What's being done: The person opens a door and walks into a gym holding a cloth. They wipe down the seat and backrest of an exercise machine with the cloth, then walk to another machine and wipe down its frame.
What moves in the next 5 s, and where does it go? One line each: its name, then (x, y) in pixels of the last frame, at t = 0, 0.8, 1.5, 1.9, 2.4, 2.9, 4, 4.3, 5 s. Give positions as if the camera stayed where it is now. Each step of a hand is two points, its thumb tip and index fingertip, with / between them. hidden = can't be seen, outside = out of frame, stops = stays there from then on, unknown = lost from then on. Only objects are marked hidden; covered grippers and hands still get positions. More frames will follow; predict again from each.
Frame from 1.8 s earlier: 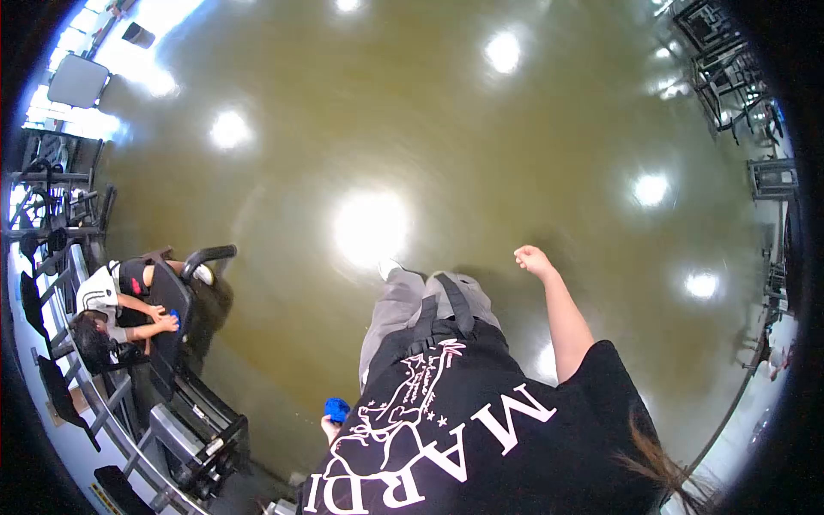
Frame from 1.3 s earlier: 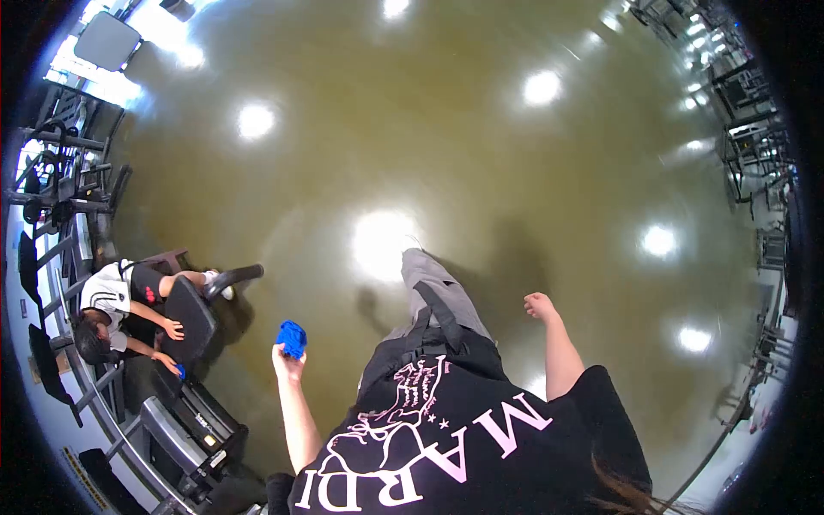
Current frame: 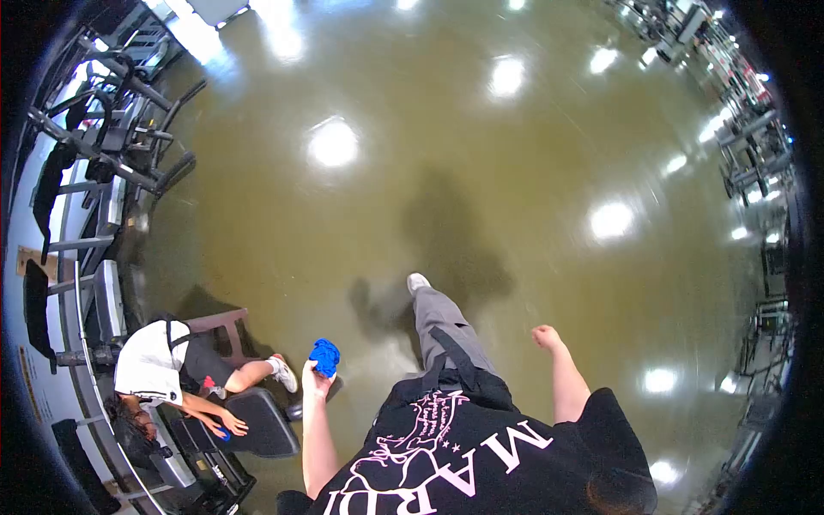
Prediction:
blue cloth: (324, 357) (276, 344) (199, 111) (177, 110) (159, 99) (159, 74) (146, 76) (145, 75) (132, 96)
left hand: (315, 361)/(318, 358) (262, 342)/(269, 340) (193, 115)/(196, 115) (173, 114)/(175, 117) (150, 104)/(152, 105) (152, 82)/(154, 83) (142, 80)/(144, 81) (141, 78)/(143, 79) (131, 96)/(132, 99)
right hand: (533, 331)/(532, 332) (410, 156)/(413, 161) (197, 105)/(198, 105) (174, 103)/(179, 107) (162, 96)/(162, 103) (158, 69)/(160, 77) (145, 74)/(146, 79) (144, 75)/(146, 79) (130, 95)/(131, 99)

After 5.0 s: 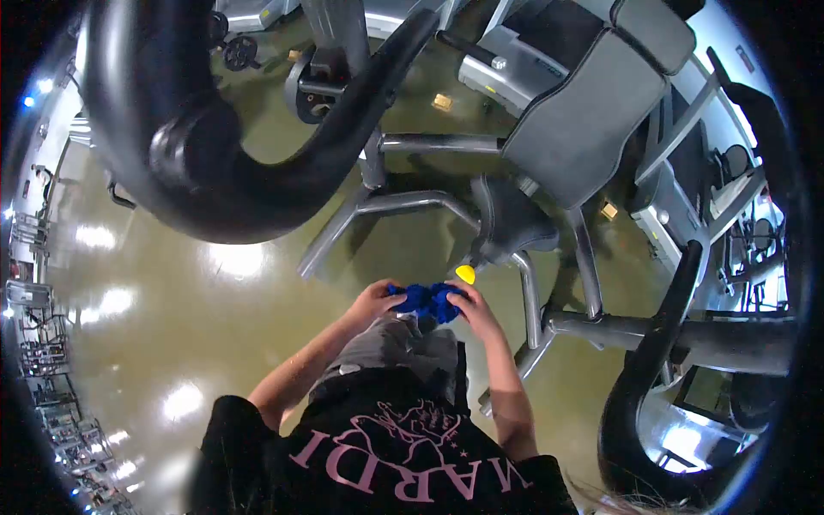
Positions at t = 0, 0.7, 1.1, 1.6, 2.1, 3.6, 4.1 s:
blue cloth: (426, 301) (506, 222) (514, 198) (538, 153) (513, 212) (480, 208) (478, 188)
left hand: (405, 297)/(406, 288) (481, 226)/(474, 223) (488, 194)/(485, 193) (519, 155)/(515, 149) (486, 225)/(487, 221) (492, 222)/(486, 216) (471, 203)/(480, 196)
right hand: (451, 296)/(447, 286) (527, 229)/(532, 218) (537, 208)/(541, 204) (571, 171)/(573, 168) (544, 234)/(548, 230) (492, 230)/(491, 217) (505, 210)/(500, 194)

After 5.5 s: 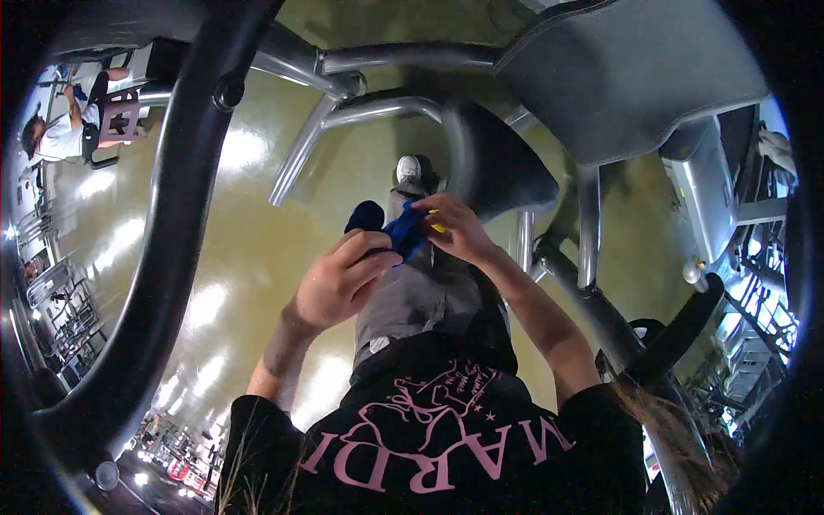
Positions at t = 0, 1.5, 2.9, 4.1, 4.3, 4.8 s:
blue cloth: (397, 229) (453, 179) (496, 180) (446, 131) (461, 102) (455, 127)
left hand: (377, 276)/(395, 261) (400, 197)/(402, 185) (450, 164)/(453, 147) (437, 112)/(446, 113) (437, 117)/(443, 113) (450, 171)/(450, 163)
right hand: (424, 233)/(425, 223) (510, 186)/(503, 174) (539, 182)/(541, 169) (437, 109)/(445, 106) (441, 111)/(444, 106) (444, 163)/(447, 154)

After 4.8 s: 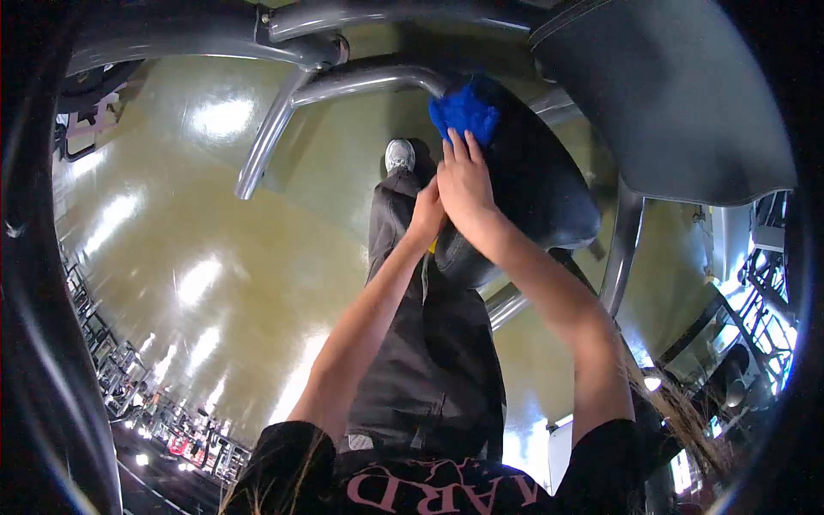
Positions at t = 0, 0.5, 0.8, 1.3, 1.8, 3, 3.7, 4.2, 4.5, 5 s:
blue cloth: (463, 117) (464, 200) (468, 249) (465, 252) (459, 147) (496, 86) (575, 184) (548, 213) (525, 222) (593, 206)
left hand: (452, 187)/(453, 172) (430, 263)/(430, 243) (435, 302)/(435, 276) (448, 291)/(449, 260) (458, 178)/(451, 145) (547, 111)/(541, 103) (601, 226)/(590, 216) (549, 262)/(566, 248) (536, 266)/(551, 252) (605, 225)/(595, 216)
right hand: (442, 174)/(448, 159) (434, 249)/(435, 237) (448, 299)/(447, 286) (463, 277)/(473, 240) (464, 155)/(472, 115) (549, 115)/(544, 115) (604, 222)/(600, 216) (530, 251)/(550, 252) (515, 256)/(535, 253) (607, 221)/(608, 216)

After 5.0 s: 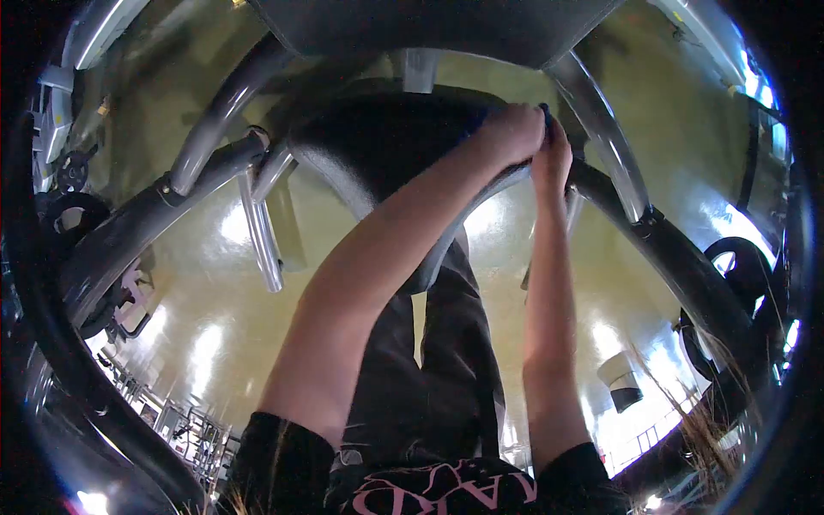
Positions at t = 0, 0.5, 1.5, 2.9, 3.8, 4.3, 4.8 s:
blue cloth: (515, 117) (520, 135) (402, 291) (328, 144) (377, 236) hidden hidden
left hand: (539, 128)/(528, 125) (530, 159)/(533, 134) (396, 310)/(379, 287) (321, 172)/(305, 145) (355, 241)/(343, 213) unknown
right hand: (541, 122)/(543, 113) (539, 162)/(551, 150) (429, 299)/(415, 290) (366, 141)/(359, 128) (406, 225)/(400, 198) unknown

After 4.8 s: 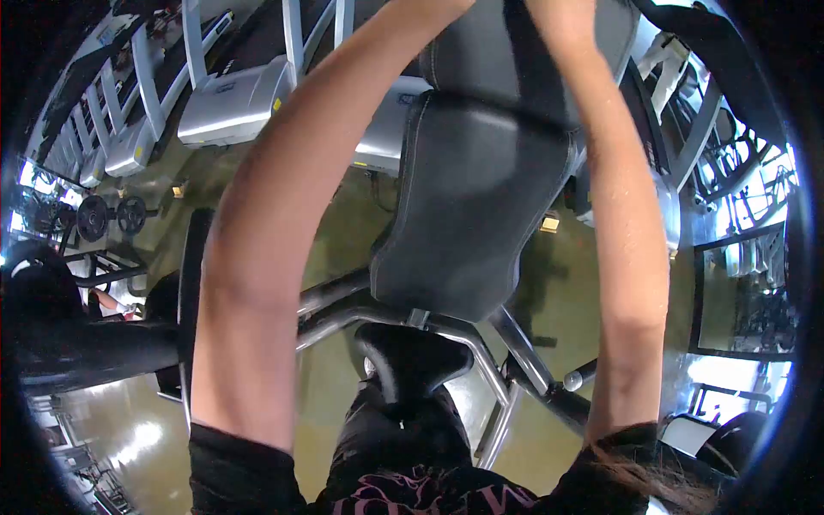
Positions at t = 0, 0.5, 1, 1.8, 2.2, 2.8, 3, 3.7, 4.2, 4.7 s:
blue cloth: (473, 129) (475, 96) outside (620, 17) (633, 10) (602, 82) (581, 112) (480, 88) (406, 81) (405, 167)

